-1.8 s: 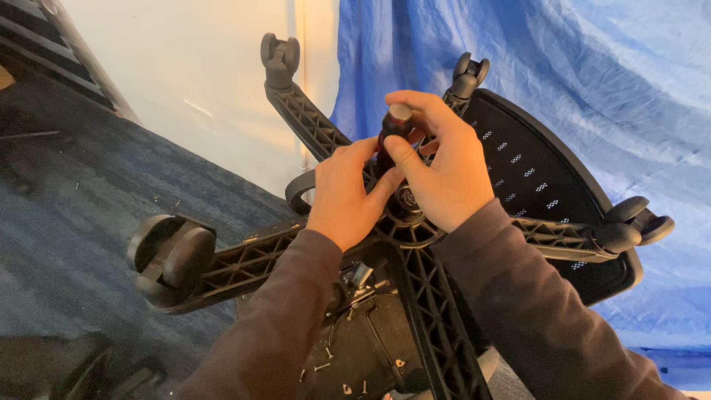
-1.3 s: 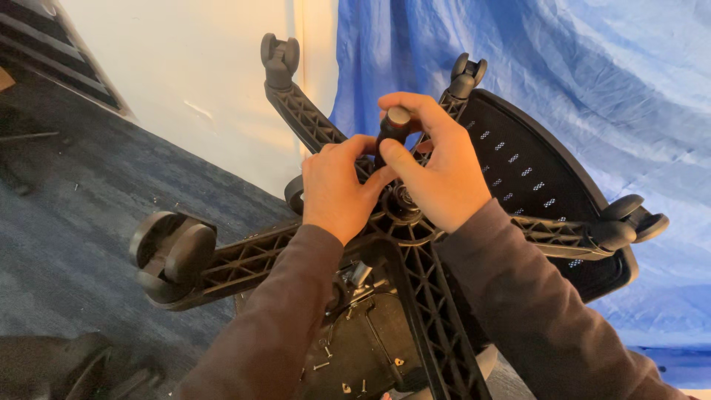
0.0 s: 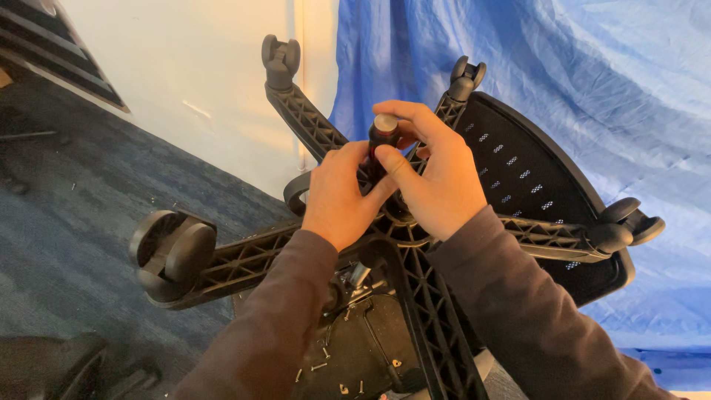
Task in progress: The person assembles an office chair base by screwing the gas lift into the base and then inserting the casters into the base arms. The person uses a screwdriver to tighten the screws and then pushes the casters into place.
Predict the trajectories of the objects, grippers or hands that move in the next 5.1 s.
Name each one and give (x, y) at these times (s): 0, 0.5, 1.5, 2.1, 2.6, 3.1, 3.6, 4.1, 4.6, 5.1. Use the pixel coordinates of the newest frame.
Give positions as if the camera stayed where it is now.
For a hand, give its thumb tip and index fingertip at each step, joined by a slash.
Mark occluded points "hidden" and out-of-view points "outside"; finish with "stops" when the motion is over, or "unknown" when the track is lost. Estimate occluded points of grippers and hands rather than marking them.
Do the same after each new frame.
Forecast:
black and red screwdriver: (382, 142) (389, 142) (388, 142) (390, 149) (387, 148) (384, 156) (384, 154) (381, 153) (385, 157) (375, 152)
left hand: (397, 177)/(376, 150) (392, 179)/(377, 156) (396, 174)/(379, 147) (393, 185)/(370, 155) (397, 179)/(379, 149) (385, 183)/(365, 165) (394, 181)/(370, 158) (391, 179)/(375, 162) (383, 184)/(363, 165) (387, 182)/(362, 161)
right hand: (382, 158)/(381, 115) (388, 154)/(381, 109) (383, 155)/(384, 111) (380, 166)/(382, 126) (386, 164)/(382, 120) (372, 176)/(371, 133) (377, 173)/(376, 132) (383, 172)/(378, 129) (373, 172)/(372, 128) (373, 172)/(371, 129)

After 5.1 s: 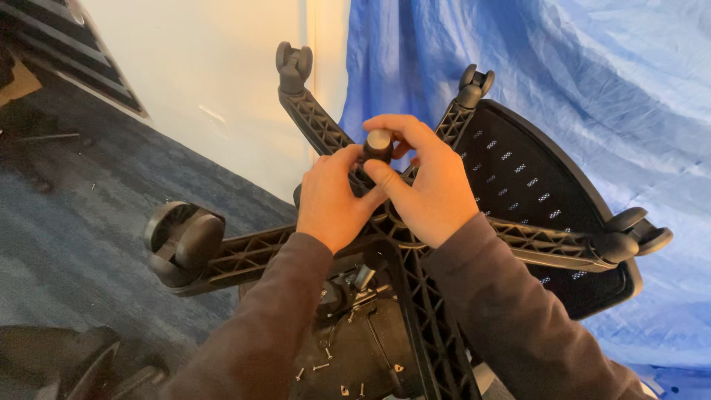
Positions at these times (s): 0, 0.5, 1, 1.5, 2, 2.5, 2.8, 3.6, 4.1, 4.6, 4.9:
black and red screwdriver: (377, 152) (382, 146) (382, 153) (376, 147) (379, 145) (377, 153) (377, 145) (364, 147) (374, 135) (367, 141) (392, 130)
left hand: (389, 182)/(366, 161) (391, 179)/(376, 156) (387, 184)/(367, 166) (392, 181)/(369, 158) (393, 177)/(372, 152) (385, 182)/(361, 166) (387, 177)/(370, 153) (382, 180)/(363, 162) (374, 176)/(364, 155) (380, 175)/(363, 150) (393, 168)/(373, 153)
right hand: (374, 171)/(372, 129) (381, 159)/(374, 118) (367, 167)/(367, 128) (374, 164)/(375, 121) (378, 157)/(371, 117) (362, 171)/(364, 129) (373, 158)/(366, 119) (357, 164)/(350, 125) (358, 151)/(358, 110) (352, 157)/(358, 123) (379, 145)/(381, 109)

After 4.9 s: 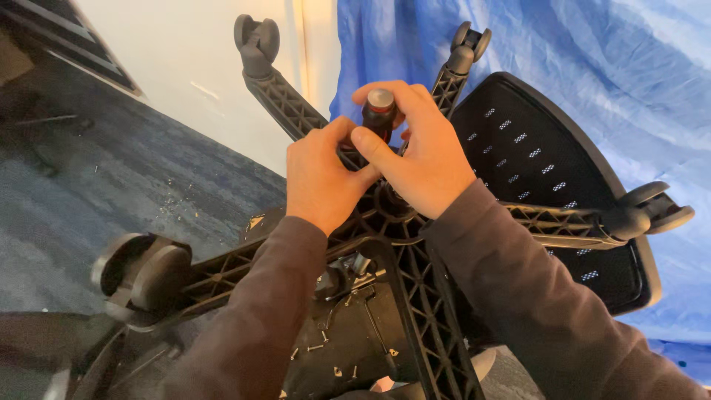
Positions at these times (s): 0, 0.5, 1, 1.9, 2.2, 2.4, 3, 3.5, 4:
black and red screwdriver: (378, 119) (416, 111) (423, 123) (414, 126) (406, 120) (410, 126) (410, 128) (404, 136) (382, 133)
left hand: (382, 160)/(359, 143) (386, 144)/(381, 128) (389, 144)/(397, 124) (402, 158)/(387, 130) (403, 157)/(394, 126) (408, 159)/(396, 124) (403, 163)/(389, 132) (399, 165)/(384, 135) (402, 161)/(372, 139)
right hand: (361, 139)/(361, 96) (395, 118)/(394, 90) (397, 127)/(406, 104) (394, 140)/(401, 93) (406, 134)/(408, 85) (393, 142)/(403, 94) (391, 138)/(399, 94) (381, 148)/(389, 111) (373, 157)/(394, 111)

